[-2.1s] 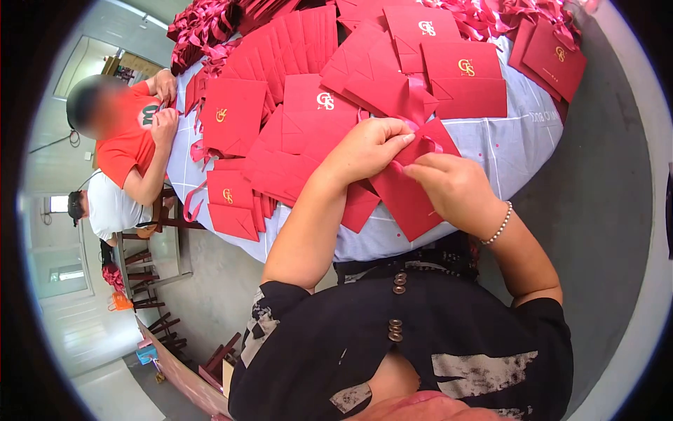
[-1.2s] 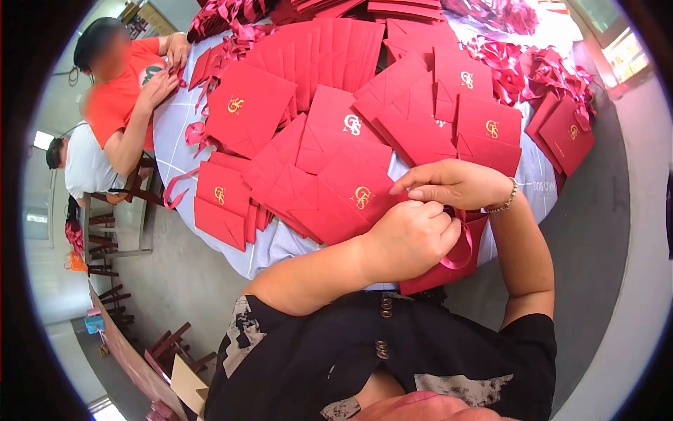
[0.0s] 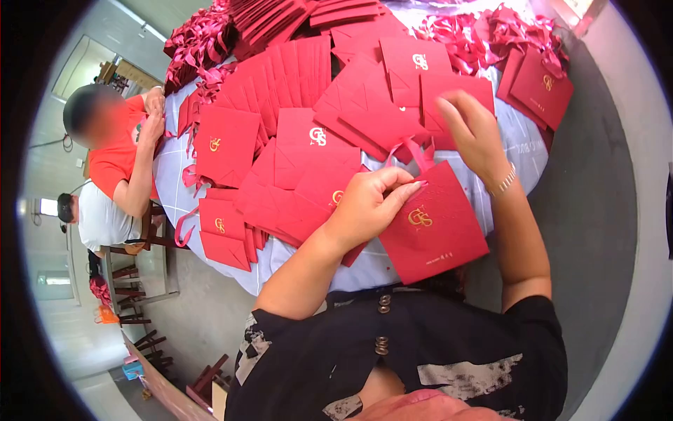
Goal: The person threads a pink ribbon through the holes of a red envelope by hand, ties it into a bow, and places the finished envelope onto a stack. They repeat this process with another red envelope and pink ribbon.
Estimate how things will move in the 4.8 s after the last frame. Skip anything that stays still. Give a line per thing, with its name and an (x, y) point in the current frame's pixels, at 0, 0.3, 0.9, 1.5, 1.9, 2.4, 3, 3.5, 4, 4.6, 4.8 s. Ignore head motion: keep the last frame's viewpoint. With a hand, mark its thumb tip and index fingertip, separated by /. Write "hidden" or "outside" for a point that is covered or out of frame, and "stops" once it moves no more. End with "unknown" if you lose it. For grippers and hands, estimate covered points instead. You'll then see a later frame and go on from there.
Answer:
red paper gift bag: (431, 223) (428, 221) (534, 100) stops
pink satin ribbon: (412, 156) (411, 157) (548, 68) (548, 68) (548, 68) hidden hidden hidden hidden hidden hidden
red paper gift bag: (454, 105) (454, 105) (454, 105) (461, 161) (432, 184) (418, 197) stops
pink satin ribbon: hidden hidden hidden hidden hidden (474, 91) (445, 149) (464, 156) (472, 167) stops
left hand: (414, 190)/(414, 191) (419, 190)/(410, 189) (412, 184)/(410, 169) (411, 181)/(391, 133) (404, 180)/(402, 147) (406, 190)/(391, 171) (395, 178)/(388, 160) unknown
right hand: (438, 105)/(445, 108) (452, 225)/(456, 220) (521, 125)/(533, 111) (487, 170)/(483, 147) (455, 188)/(452, 166) (475, 110)/(484, 106) (444, 181)/(432, 169) (426, 188)/(436, 165) (404, 170)/(406, 162) (403, 164)/(405, 159) (407, 155)/(411, 151)

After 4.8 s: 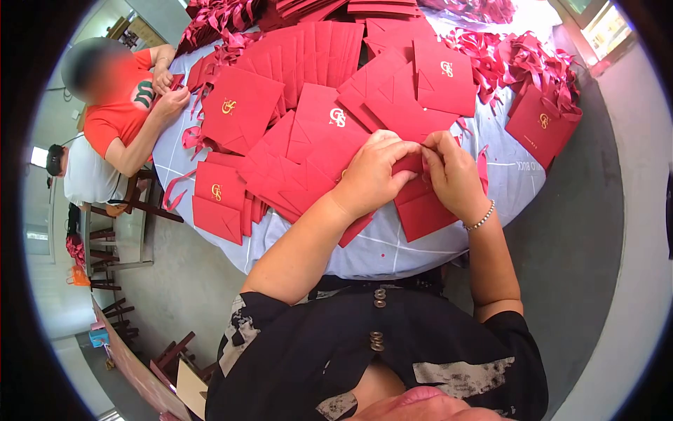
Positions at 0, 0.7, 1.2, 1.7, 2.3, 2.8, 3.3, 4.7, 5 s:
red paper gift bag: (426, 192) (430, 186) (430, 186) (434, 186) (433, 187) (441, 188) (434, 183) (435, 206) (430, 214)
pink satin ribbon: (482, 172) (483, 176) (483, 177) (483, 179) (446, 201) (437, 192) (420, 171) (453, 206) (461, 197)
left hand: (411, 175)/(418, 148) (401, 178)/(404, 153) (399, 176)/(405, 153) (400, 171)/(406, 152) (405, 171)/(415, 156) (407, 169)/(408, 152) (401, 155)/(403, 144) (422, 182)/(427, 172) (420, 183)/(425, 175)
right hand: (425, 150)/(430, 147) (425, 177)/(426, 171) (417, 169)/(418, 166) (411, 170)/(414, 166) (428, 158)/(431, 149) (410, 150)/(417, 141) (429, 186)/(435, 180) (481, 221)/(484, 212) (500, 199)/(501, 199)

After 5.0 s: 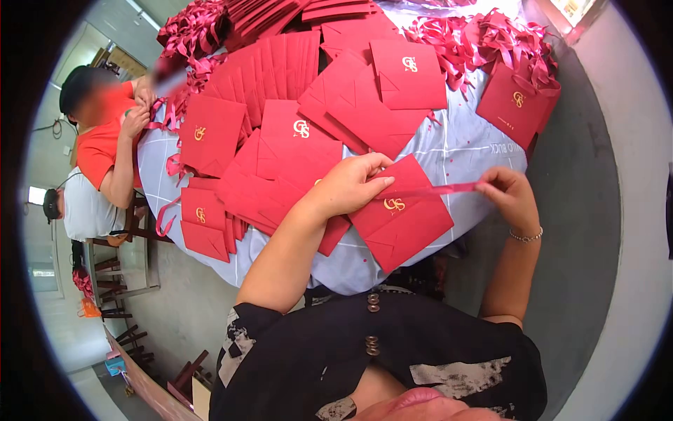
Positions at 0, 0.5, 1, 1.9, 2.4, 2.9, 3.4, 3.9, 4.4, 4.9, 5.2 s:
red paper gift bag: (401, 213) (399, 216) (399, 217) (400, 218) (402, 226) (404, 228) (415, 226) (409, 201) (411, 186) (399, 182) (402, 182)
pink satin ribbon: (436, 191) (432, 183) (402, 211) (402, 211) (422, 211) (416, 203) (386, 152) (413, 101) (362, 125) (368, 120) (368, 117)
pink satin ribbon: hidden hidden hidden hidden hidden hidden hidden hidden (451, 74) (461, 100) (467, 141)
left hand: (389, 183)/(394, 173) (397, 194)/(391, 180) (398, 189)/(388, 180) (393, 190)/(393, 180) (396, 206)/(394, 200) (400, 211)/(400, 207) (403, 199)/(403, 197) (413, 233)/(401, 184) (382, 167)/(383, 162) (379, 168)/(357, 150) (382, 173)/(364, 151)
right hand: (478, 188)/(479, 187) (473, 154)/(471, 140) (411, 182)/(414, 180) (407, 176)/(408, 168) (403, 176)/(400, 173) (369, 165)/(365, 166) (378, 134)/(385, 141) (428, 91)/(417, 91) (459, 83)/(452, 76) (458, 127)/(465, 132) (467, 173)/(475, 173)

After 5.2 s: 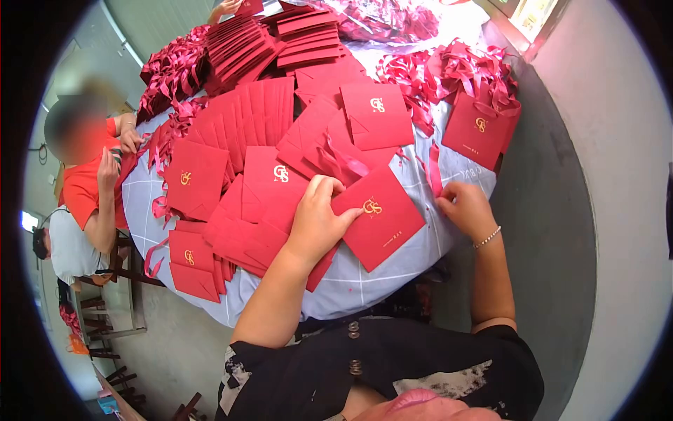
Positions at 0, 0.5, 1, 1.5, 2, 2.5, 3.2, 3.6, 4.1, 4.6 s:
red paper gift bag: (376, 217) (378, 220) (382, 217) (378, 217) (376, 217) (380, 219) (382, 216) (381, 214) (385, 205) (364, 215)
pink satin ribbon: (434, 172) (432, 193) (423, 162) (424, 175) (424, 178) (424, 184) (398, 216) (367, 204) (418, 219) (394, 210)
left hand: (357, 211)/(340, 192) (357, 216)/(346, 197) (356, 208)/(348, 197) (353, 207)/(348, 200) (352, 208)/(346, 199) (352, 209)/(347, 199) (350, 206)/(346, 202) (348, 209)/(340, 200) (360, 195)/(355, 174) (349, 201)/(345, 186)
right hand: (437, 202)/(445, 200) (421, 161)/(426, 158) (378, 189)/(381, 187) (368, 205)/(370, 200) (361, 201)/(365, 198) (359, 201)/(362, 198) (362, 195)/(363, 192) (339, 137)/(351, 132) (357, 232)/(358, 227) (425, 210)/(424, 207)

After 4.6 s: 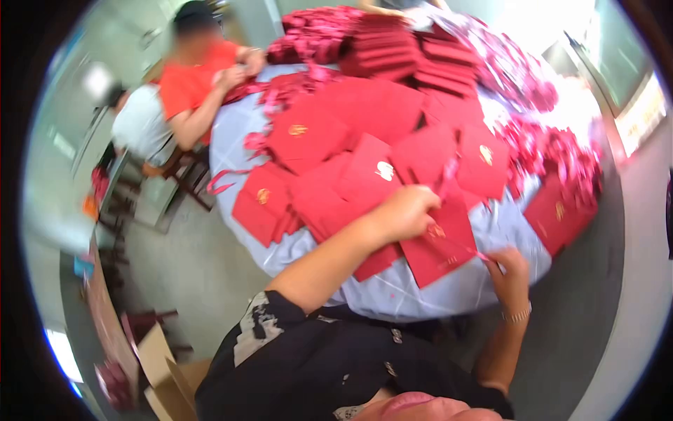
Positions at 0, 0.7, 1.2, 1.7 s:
red paper gift bag: (437, 240) (435, 249) (432, 254) (430, 255)
pink satin ribbon: (449, 177) (420, 183) (425, 185) (426, 184)
pink satin ribbon: (463, 248) (487, 236) (467, 259) (460, 256)
left hand: (431, 222)/(434, 208) (438, 248)/(438, 209) (439, 240)/(433, 216) (439, 237)/(431, 216)
right hand: (486, 261)/(487, 258) (520, 227)/(519, 221) (477, 230)/(479, 215) (469, 233)/(468, 220)

